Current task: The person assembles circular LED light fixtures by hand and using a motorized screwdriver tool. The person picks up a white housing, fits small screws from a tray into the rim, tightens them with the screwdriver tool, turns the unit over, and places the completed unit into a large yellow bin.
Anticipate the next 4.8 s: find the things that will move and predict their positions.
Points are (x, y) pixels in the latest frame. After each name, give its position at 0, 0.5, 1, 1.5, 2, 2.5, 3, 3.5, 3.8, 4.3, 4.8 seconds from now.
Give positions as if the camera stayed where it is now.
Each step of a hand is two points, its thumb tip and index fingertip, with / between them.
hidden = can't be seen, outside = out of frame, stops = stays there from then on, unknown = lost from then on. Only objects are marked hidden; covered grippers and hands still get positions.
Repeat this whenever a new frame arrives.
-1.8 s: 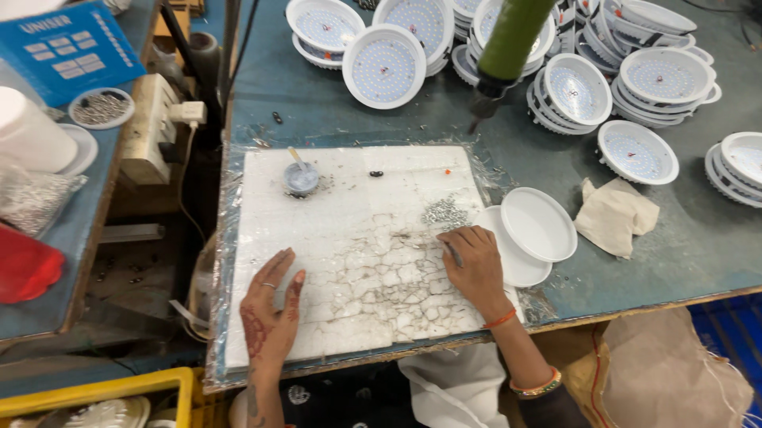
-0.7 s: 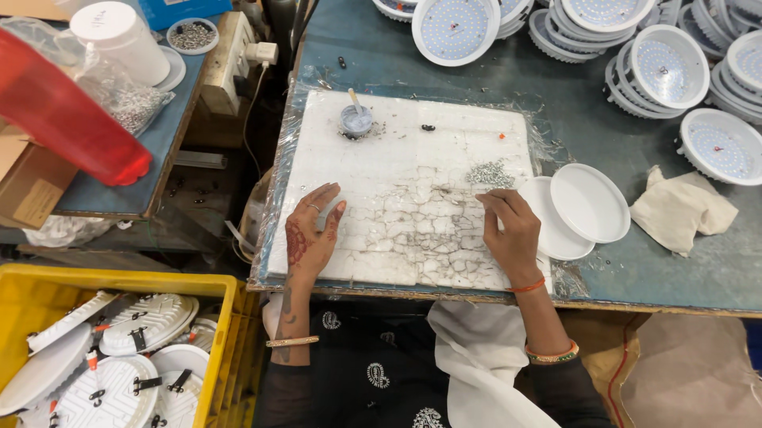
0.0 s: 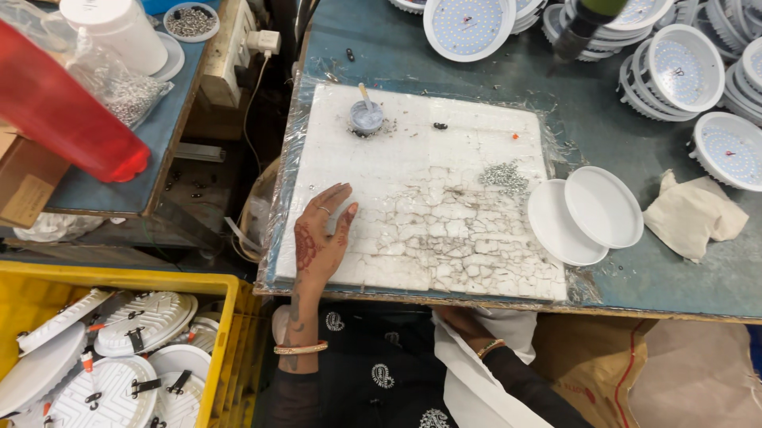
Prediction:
round white LED light housing: (468, 21) (468, 21) (468, 21) (468, 21) (468, 21) (468, 21) (468, 21) (468, 21) (469, 19) (464, 35) (424, 225)
left hand: (356, 205)/(349, 190) (357, 204)/(349, 189) (356, 204)/(349, 188) (354, 203)/(347, 188) (352, 202)/(347, 187) (353, 207)/(347, 194) (348, 214)/(340, 198) (454, 57)/(427, 47) (449, 5)/(429, 22) (439, 55)/(435, 57) (386, 238)/(373, 224)
right hand: (432, 294)/(412, 272) (431, 291)/(413, 272) (430, 289)/(414, 273) (432, 290)/(417, 277) (419, 294)/(405, 284) (429, 299)/(418, 291) (456, 293)/(445, 287) (567, 246)/(565, 236) (550, 241)/(547, 230) (588, 249)/(593, 235) (564, 206)/(562, 197)

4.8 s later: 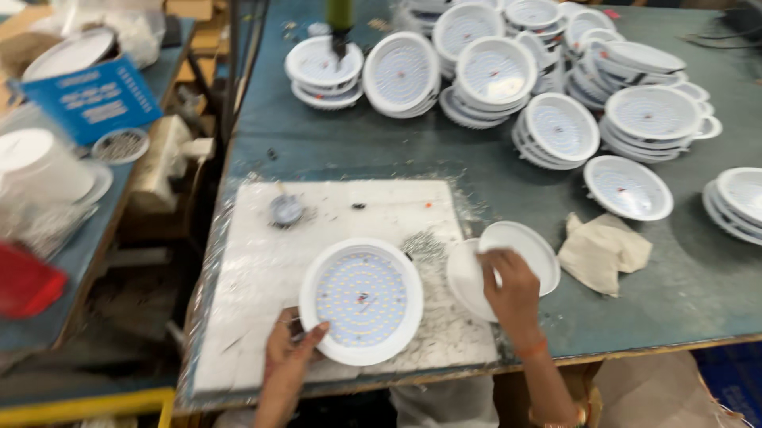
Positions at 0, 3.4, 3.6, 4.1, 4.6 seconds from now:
left hand: (324, 321)/(313, 308) (304, 287)/(298, 272) (307, 284)/(302, 269) (304, 283)/(302, 270) (303, 279)/(298, 261)

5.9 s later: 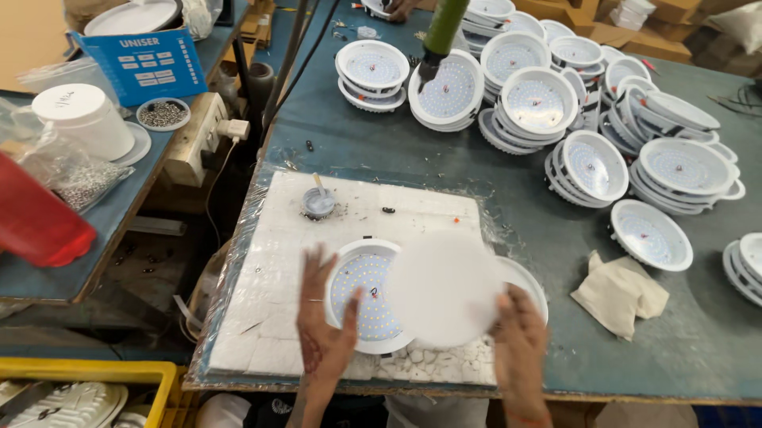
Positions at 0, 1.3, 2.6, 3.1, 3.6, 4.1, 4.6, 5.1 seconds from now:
round white LED light housing: (369, 296) (369, 296) (374, 295) (377, 295) (377, 294) (391, 301) (401, 300) (415, 315)
white round diffuser cover: (444, 289) (388, 282) (376, 295) (379, 298) (379, 295) (395, 297) (406, 302) (417, 321)
left hand: (361, 288)/(332, 251) (374, 303)/(341, 253) (362, 349)/(347, 273) (370, 332)/(342, 280) (369, 305)/(339, 269) (386, 294)/(356, 255) (406, 319)/(387, 247) (413, 329)/(403, 267)
right hand: (504, 299)/(499, 284) (432, 310)/(442, 273) (416, 333)/(416, 283) (415, 313)/(417, 285) (413, 298)/(417, 281) (417, 301)/(434, 260) (418, 307)/(431, 275) (430, 329)/(436, 287)

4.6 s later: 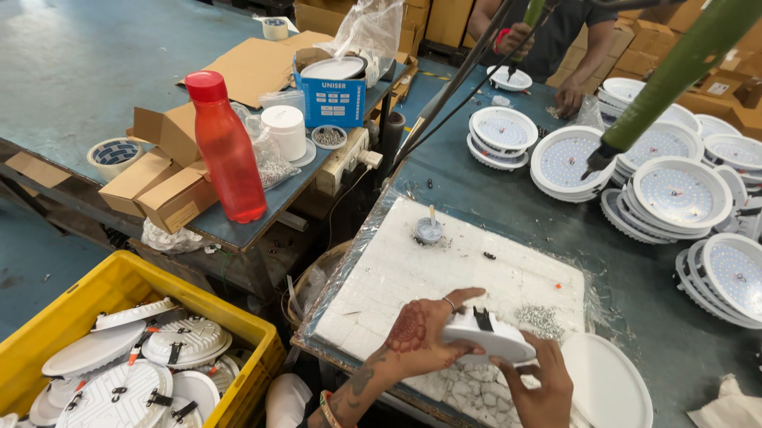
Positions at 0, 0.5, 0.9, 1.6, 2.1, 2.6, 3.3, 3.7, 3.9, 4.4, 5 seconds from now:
round white LED light housing: (488, 336) (501, 352) (497, 379) (479, 382) (473, 370) (473, 375) (476, 377) (477, 380) (477, 379) (473, 374) (476, 369)
white round diffuser cover: (488, 346) (499, 364) (498, 400) (482, 422) (472, 399) (474, 403) (480, 411) (483, 416) (483, 415) (476, 402) (482, 388)
left hand: (487, 359)/(484, 286) (492, 371)/(495, 309) (472, 397)/(500, 321) (454, 406)/(499, 367) (450, 400)/(489, 351) (455, 396)/(490, 358) (465, 413)/(495, 373) (467, 419)/(500, 379) (468, 415)/(502, 379) (451, 403)/(480, 363) (453, 389)/(482, 353)
right hand: (496, 359)/(518, 332) (510, 377)/(525, 339) (508, 405)/(508, 358) (505, 368)/(498, 386) (495, 363)/(492, 366) (472, 395)/(484, 360) (465, 395)/(487, 366) (463, 399)/(488, 373) (463, 399)/(489, 371) (541, 394)/(520, 354) (528, 353)/(524, 345)

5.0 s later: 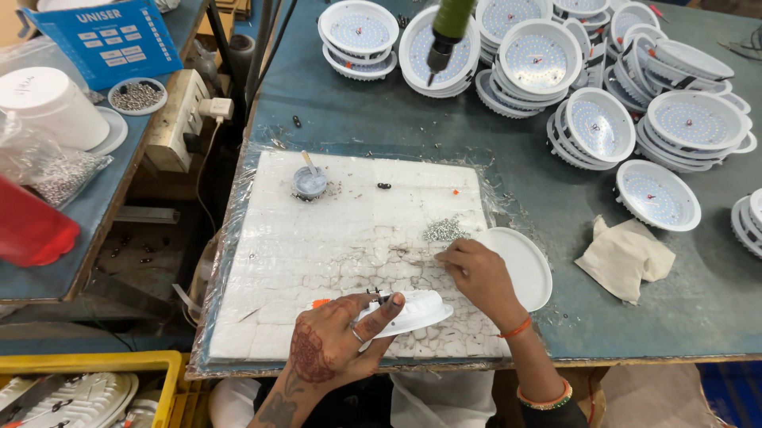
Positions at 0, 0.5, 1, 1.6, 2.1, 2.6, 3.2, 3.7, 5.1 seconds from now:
round white LED light housing: (399, 314) (400, 306) (401, 300) (400, 301) (400, 299) (401, 300) (402, 296) (404, 299) (401, 304)
white round diffuser cover: (411, 326) (410, 317) (410, 309) (410, 308) (409, 307) (409, 310) (410, 305) (412, 308) hidden
green electric screwdriver: (450, 26) (450, 26) (450, 26) outside outside outside outside (537, 21) (566, 262)
small silver screw: (437, 258) (440, 248) (410, 124) (382, 116) (405, 131) (431, 141) (417, 109) (428, 203) (406, 309)
left hand: (385, 335)/(400, 296) (397, 328)/(405, 282) (406, 317)/(408, 274) (407, 317)/(408, 274) (403, 317)/(406, 276) (394, 320)/(404, 281) (407, 314)/(411, 274) (409, 318)/(413, 278) (416, 317)/(427, 273)
right hand: (446, 264)/(440, 258) (446, 250)/(442, 246) (418, 122)/(415, 111) (379, 108)/(376, 91) (406, 136)/(402, 121) (433, 149)/(429, 132) outside (620, 21)/(510, 31) (669, 254)/(570, 240)

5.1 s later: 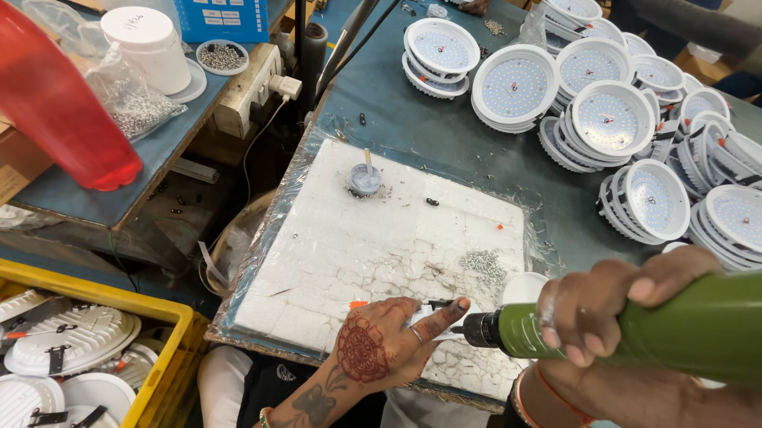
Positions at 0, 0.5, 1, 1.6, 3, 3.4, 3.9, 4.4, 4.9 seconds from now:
round white LED light housing: (429, 323) (425, 316) (426, 319) (433, 321) (407, 293) (416, 292) (430, 322) (424, 325) (415, 328)
white round diffuser cover: hidden hidden hidden hidden (412, 299) (416, 293) (432, 342) (431, 349) (424, 358)
green electric screwdriver: (643, 329) (621, 321) (618, 318) (607, 333) (686, 96) (576, 29) stops
left hand: (438, 340)/(465, 300) (446, 338)/(465, 289) (441, 337)/(464, 293) (438, 336)/(475, 302) (414, 298)/(390, 244) (391, 285)/(346, 229) (437, 352)/(446, 279) (441, 358)/(457, 283) (420, 348)/(453, 307)
right hand: outside/(646, 308) (715, 340)/(669, 305) (690, 341)/(662, 347) (680, 335)/(671, 313) (603, 239)/(617, 190) (443, 324)/(441, 304) (456, 351)/(453, 304) (451, 361)/(456, 308) (461, 331)/(453, 324)

